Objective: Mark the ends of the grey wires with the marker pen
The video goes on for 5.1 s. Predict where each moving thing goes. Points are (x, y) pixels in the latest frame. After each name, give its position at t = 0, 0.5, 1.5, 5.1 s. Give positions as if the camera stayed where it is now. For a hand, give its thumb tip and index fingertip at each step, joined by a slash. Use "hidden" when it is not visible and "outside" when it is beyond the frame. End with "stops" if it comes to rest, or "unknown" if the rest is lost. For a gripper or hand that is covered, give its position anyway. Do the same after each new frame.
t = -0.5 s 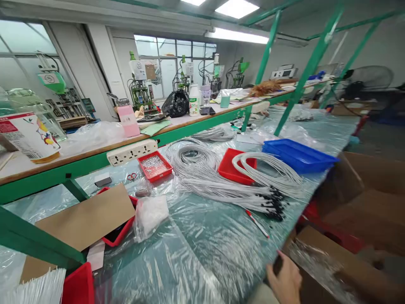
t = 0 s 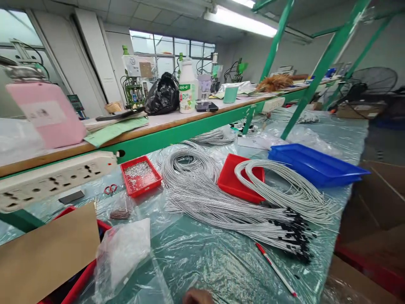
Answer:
right hand: (188, 299)/(184, 303) outside/(221, 282) outside unknown

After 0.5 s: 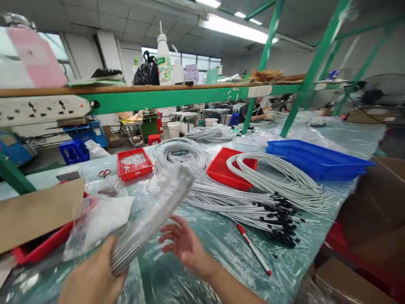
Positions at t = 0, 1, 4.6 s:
bundle of short grey wires: hidden outside (117, 291)
right hand: (181, 261)/(169, 222) outside/(269, 297) unknown

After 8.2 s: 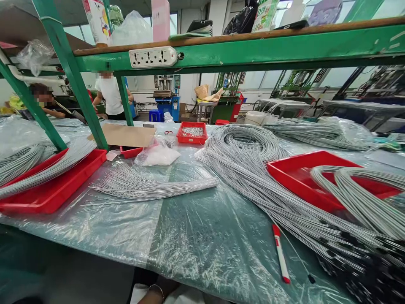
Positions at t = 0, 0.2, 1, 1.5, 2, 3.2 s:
bundle of short grey wires: (152, 188) (152, 188) (152, 188) (149, 186) (158, 192) (158, 197)

